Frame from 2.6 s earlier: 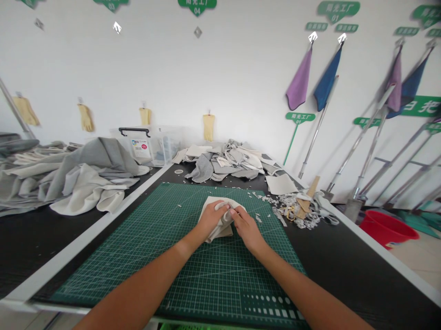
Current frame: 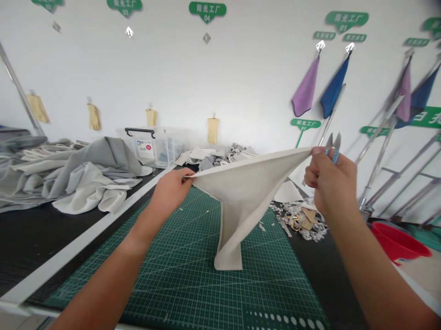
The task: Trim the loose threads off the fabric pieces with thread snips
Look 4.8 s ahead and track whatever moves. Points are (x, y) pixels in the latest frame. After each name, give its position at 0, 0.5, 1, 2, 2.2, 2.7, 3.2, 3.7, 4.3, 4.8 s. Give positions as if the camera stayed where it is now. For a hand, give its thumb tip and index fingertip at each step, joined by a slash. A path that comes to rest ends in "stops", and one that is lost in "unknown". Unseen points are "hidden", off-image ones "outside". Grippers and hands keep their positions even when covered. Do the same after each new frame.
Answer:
cream fabric piece: (241, 195) (239, 163) (236, 255) (235, 270) stops
blue thread snips: (334, 152) (414, 122) (278, 201) (247, 213) (241, 215) stops
left hand: (194, 179)/(197, 178) (168, 123)/(181, 132) (224, 194)/(225, 199) (235, 215)/(236, 217) (235, 214)/(236, 217) (235, 216)/(235, 219) stops
right hand: (312, 149)/(317, 157) (372, 123)/(383, 140) (267, 200)/(268, 206) unknown

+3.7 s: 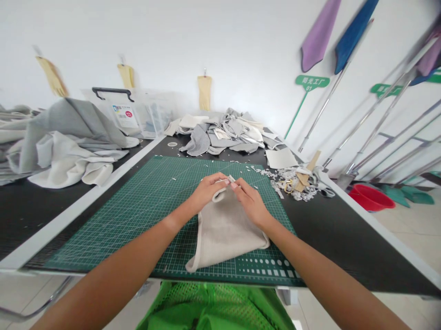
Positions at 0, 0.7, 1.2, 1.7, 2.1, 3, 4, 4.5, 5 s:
cream fabric piece: (227, 229) (228, 230) (227, 230) (227, 229) (228, 230) (228, 200) (235, 184) (235, 171) (226, 200)
blue thread snips: (234, 181) (235, 180) (235, 180) (234, 181) (241, 186) hidden (361, 116) (336, 144) (279, 168)
left hand: (229, 181)/(231, 185) (230, 180)/(232, 185) (230, 180)/(231, 186) (230, 179)/(231, 186) (230, 180)/(232, 184) (207, 191)/(209, 192) (164, 133)/(177, 139) (177, 138)/(187, 142) (213, 162)/(213, 169)

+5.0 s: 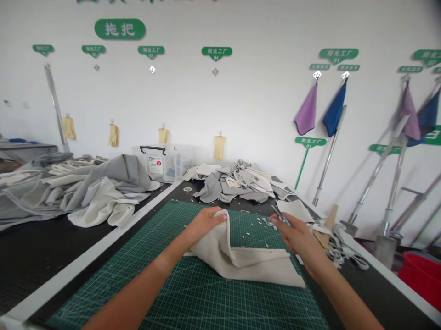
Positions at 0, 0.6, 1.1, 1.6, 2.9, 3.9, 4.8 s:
blue thread snips: (287, 228) (246, 243) (249, 240) (247, 239) (246, 241) (236, 242) (244, 244)
left hand: (226, 217)/(226, 222) (235, 243)/(234, 249) (237, 247)/(239, 252) (236, 245)/(231, 253) (232, 240)/(231, 243) (230, 234)/(231, 236) (233, 239)/(232, 242)

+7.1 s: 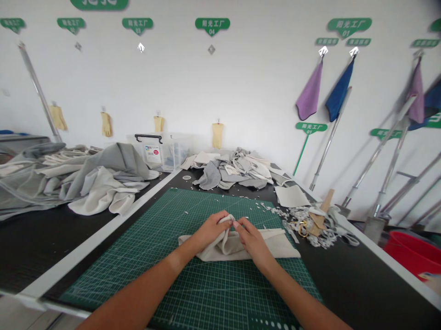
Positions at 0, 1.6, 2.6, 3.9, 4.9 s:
cream fabric piece: (235, 245) (236, 245) (236, 246) (237, 245) (226, 234)
blue thread snips: (235, 221) (235, 222) (235, 223) (254, 221) (255, 220)
left hand: (232, 221)/(230, 226) (235, 223)/(232, 229) (235, 225)/(233, 230) (235, 224)/(235, 228) (217, 198)/(220, 200)
right hand: (237, 223)/(238, 232) (238, 222)/(237, 233) (238, 222)/(238, 233) (250, 219)/(253, 222) (238, 228)/(241, 233)

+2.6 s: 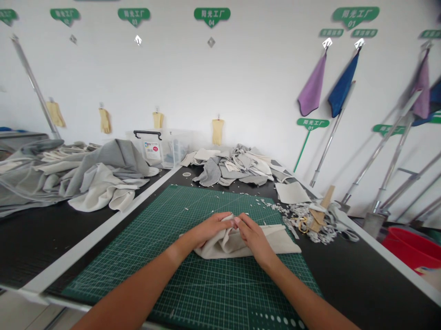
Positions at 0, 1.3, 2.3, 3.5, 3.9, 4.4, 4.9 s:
cream fabric piece: (236, 242) (237, 241) (227, 230) (222, 202) (228, 213) (228, 210) (233, 212)
blue thread snips: (236, 219) (254, 217) (248, 220) stops
left hand: (235, 222)/(233, 227) (235, 221)/(235, 224) (217, 194)/(220, 196) (171, 158)/(171, 156) (176, 160)/(175, 159) (179, 164)/(179, 162) (180, 165)/(182, 166)
right hand: (238, 219)/(238, 229) (250, 215)/(253, 218) (238, 224)/(241, 229) (296, 193)/(285, 194) (302, 189)/(290, 185) (306, 187)/(296, 188) (311, 185)/(301, 190)

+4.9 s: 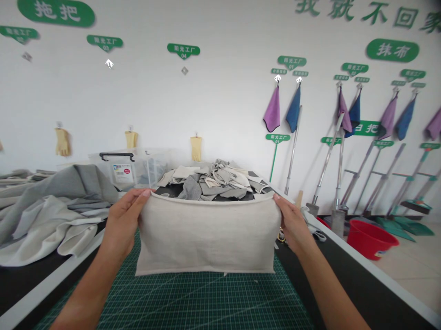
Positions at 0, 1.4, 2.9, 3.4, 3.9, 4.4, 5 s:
cream fabric piece: (208, 235) (201, 281) hidden hidden (90, 212) (102, 213) (102, 213)
gray fabric piece: (192, 187) (192, 187) (192, 187) (192, 187) (192, 187) (192, 187) (187, 170)
left hand: (149, 192)/(153, 192) (215, 241)/(216, 246) unknown
right hand: (275, 197)/(269, 202) (222, 228)/(215, 236) (215, 225)/(215, 233) (207, 214)/(206, 220) (209, 212)/(209, 218) (212, 214)/(212, 221) (214, 210)/(215, 217)

